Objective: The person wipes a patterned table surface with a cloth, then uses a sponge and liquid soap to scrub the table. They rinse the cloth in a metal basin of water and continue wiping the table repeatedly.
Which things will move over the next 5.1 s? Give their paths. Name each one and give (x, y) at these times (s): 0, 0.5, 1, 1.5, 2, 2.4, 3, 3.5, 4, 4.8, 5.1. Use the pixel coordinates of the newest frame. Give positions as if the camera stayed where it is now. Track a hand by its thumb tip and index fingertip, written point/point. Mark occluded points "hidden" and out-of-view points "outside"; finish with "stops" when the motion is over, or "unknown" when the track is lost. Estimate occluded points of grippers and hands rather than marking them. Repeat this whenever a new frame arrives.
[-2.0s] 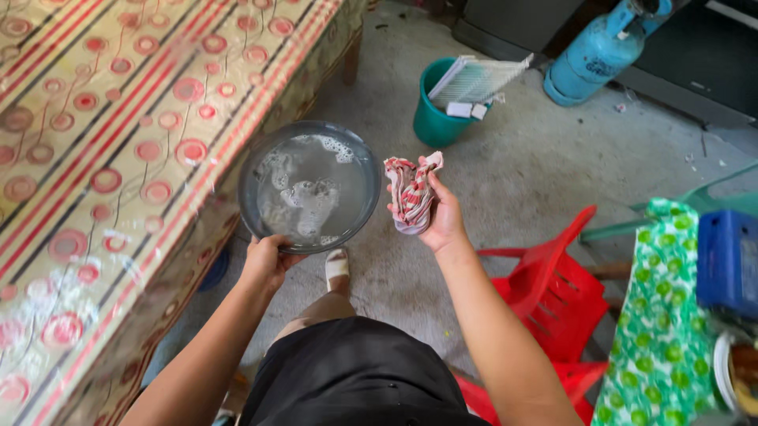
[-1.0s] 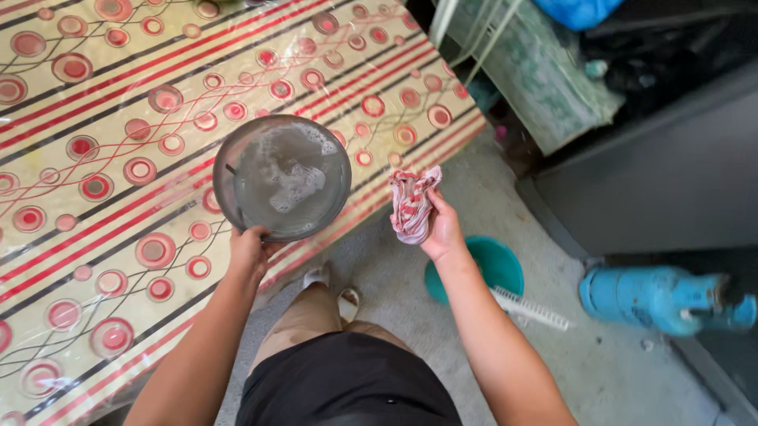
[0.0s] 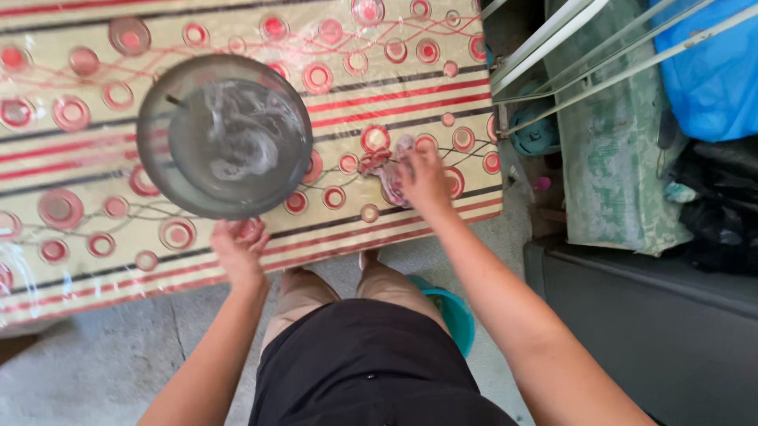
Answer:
red and white striped cloth: (391, 173) (383, 202) (393, 157) (482, 140) (388, 213) (410, 179) (430, 182) (405, 174) (437, 174) (450, 83) (419, 167)
left hand: (220, 226)/(226, 219) (343, 186)/(337, 163) (330, 185)/(324, 159) (330, 187)/(324, 160) (340, 187)/(332, 167) (380, 178)/(377, 176) (389, 156)/(382, 168) (396, 155)/(375, 154) (393, 163)/(405, 174) unknown
right hand: (400, 168)/(405, 154) (396, 216)/(388, 194) (393, 172)/(394, 144) (478, 150)/(485, 130) (400, 205)/(391, 202) (444, 159)/(433, 145) (473, 181)/(470, 176) (427, 165)/(429, 168) (461, 164)/(471, 164) (468, 99)/(471, 75) (447, 188)/(447, 174)

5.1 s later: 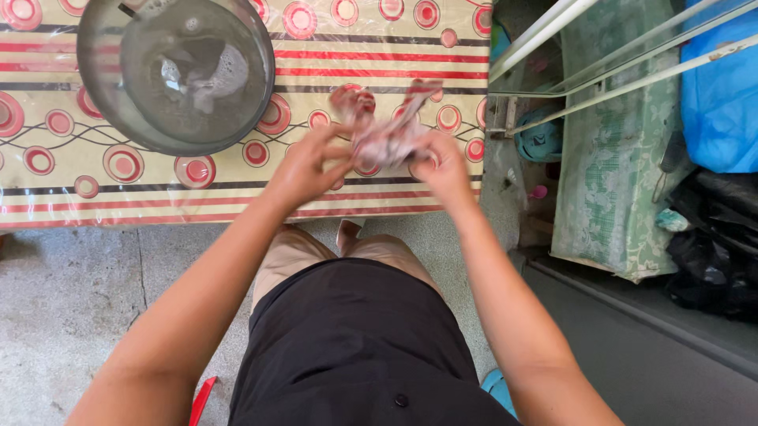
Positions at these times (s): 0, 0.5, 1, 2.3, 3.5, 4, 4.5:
red and white striped cloth: (384, 130) (365, 171) (358, 175) (356, 150) (492, 167) (416, 164) (462, 165)
left hand: (357, 166)/(357, 153) (331, 225)/(334, 219) (318, 236)/(328, 231) (343, 144)/(313, 125) (341, 142)/(336, 132) (304, 132)/(298, 113) (307, 105)/(301, 76)
right hand: (415, 162)/(417, 145) (403, 177)/(405, 167) (384, 129)/(380, 113) (378, 131)/(384, 112) (469, 175)/(505, 145) (386, 173)/(413, 141) (443, 169)/(460, 146)

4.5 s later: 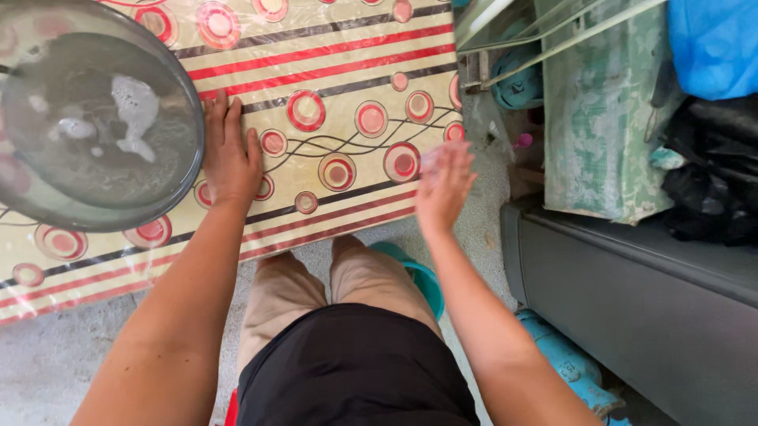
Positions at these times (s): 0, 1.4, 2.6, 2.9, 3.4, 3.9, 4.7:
red and white striped cloth: (441, 163) (430, 91) (332, 37) outside outside outside outside
left hand: (253, 136)/(236, 104) (247, 135)/(232, 96) (247, 2)/outside outside outside outside outside
right hand: (421, 171)/(435, 143) (411, 96)/(432, 67) (333, 54)/(320, 5) outside outside outside outside

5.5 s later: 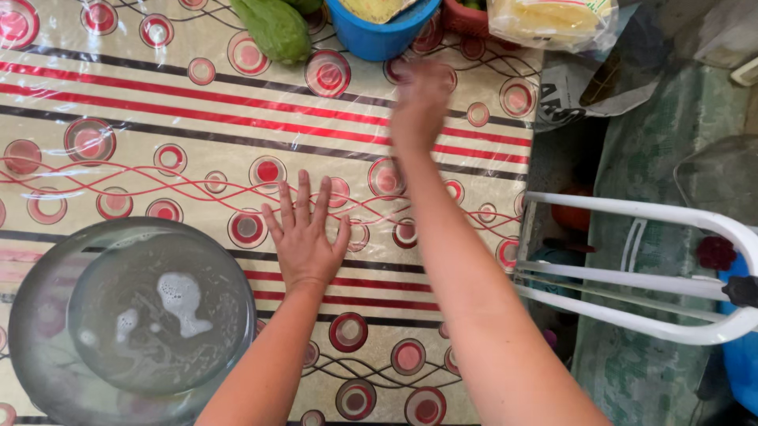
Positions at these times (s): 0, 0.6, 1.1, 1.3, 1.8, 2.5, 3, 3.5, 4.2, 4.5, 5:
grey round basin: (133, 328) (133, 328) (133, 328) (133, 328) (133, 328) (133, 328) (113, 309) (119, 309) (103, 308) (69, 296) (28, 271)
red and white striped cloth: (420, 83) (411, 129) (445, 231) (371, 210) (438, 300) (434, 356) outside outside outside (421, 416) outside
left hand: (345, 218)/(320, 176) (318, 226)/(291, 190) (297, 351)/(285, 313) (242, 366)/(239, 329) (283, 393)/(288, 350) (264, 375)/(269, 329) (254, 406)/(259, 325) (253, 409)/(259, 324) (245, 392)/(240, 317) (201, 389)/(199, 317) (147, 370)/(157, 300)
right hand: (404, 91)/(408, 71) (398, 141)/(401, 119) (433, 239)/(443, 211) (365, 223)/(373, 192) (417, 301)/(437, 279) (412, 348)/(435, 335) outside/(437, 406) outside outside (399, 407)/(423, 394) outside

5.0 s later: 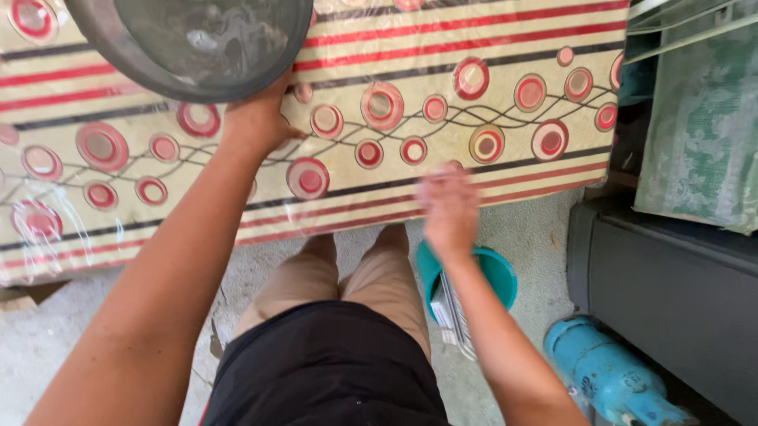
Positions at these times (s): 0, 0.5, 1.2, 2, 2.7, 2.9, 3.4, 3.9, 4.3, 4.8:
grey round basin: (189, 24) outside outside outside outside outside outside outside outside outside
red and white striped cloth: (441, 189) (316, 145) (347, 55) outside outside outside outside outside outside outside
left hand: (306, 139)/(295, 65) (293, 136)/(284, 34) (301, 117)/(279, 19) (317, 94)/outside (329, 84)/outside (333, 81)/outside (338, 78)/outside (336, 80)/outside (324, 81)/outside (270, 58)/outside
right hand: (437, 204)/(429, 173) (322, 161)/(315, 125) (347, 77)/(349, 34) (346, 12)/outside outside (353, 8)/outside outside outside (327, 2)/outside outside

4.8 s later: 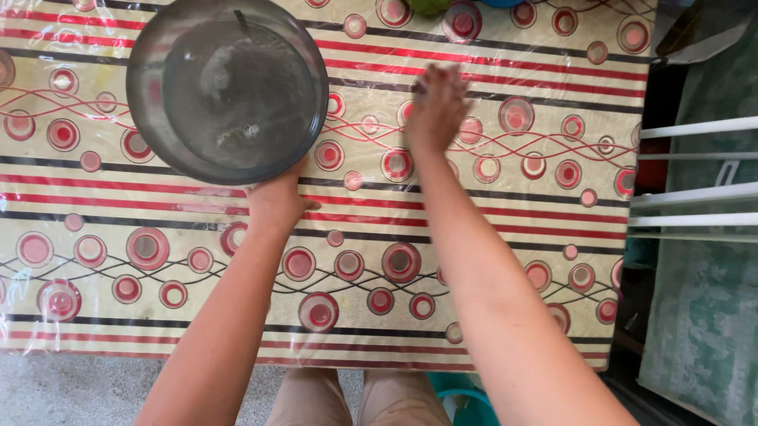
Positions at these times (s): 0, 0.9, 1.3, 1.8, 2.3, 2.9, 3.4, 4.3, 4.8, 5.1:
grey round basin: (227, 89) (182, 58) (187, 59) (189, 58) (180, 109) (180, 109) (180, 109) (182, 128) (147, 211) (124, 249)
red and white striped cloth: (435, 89) (313, 184) (452, 234) (314, 315) (324, 267) (414, 284) (388, 310) (218, 323) (175, 369) (118, 335)
left hand: (315, 209)/(306, 146) (273, 203)/(278, 127) (277, 203)/(279, 127) (268, 200)/(275, 143) (266, 262)/(277, 200) (265, 282)/(278, 218) (190, 149)/(203, 141) (175, 189)/(198, 191) (137, 278)/(160, 274) (104, 315)/(130, 313)
right hand: (417, 102)/(430, 70) (310, 200)/(316, 173) (432, 229)/(455, 214) (315, 323)/(314, 295) (320, 277)/(322, 251) (398, 284)/(419, 268) (372, 308)/(395, 293) (214, 336)/(211, 307) (197, 351)/(168, 319) (136, 311)/(120, 285)

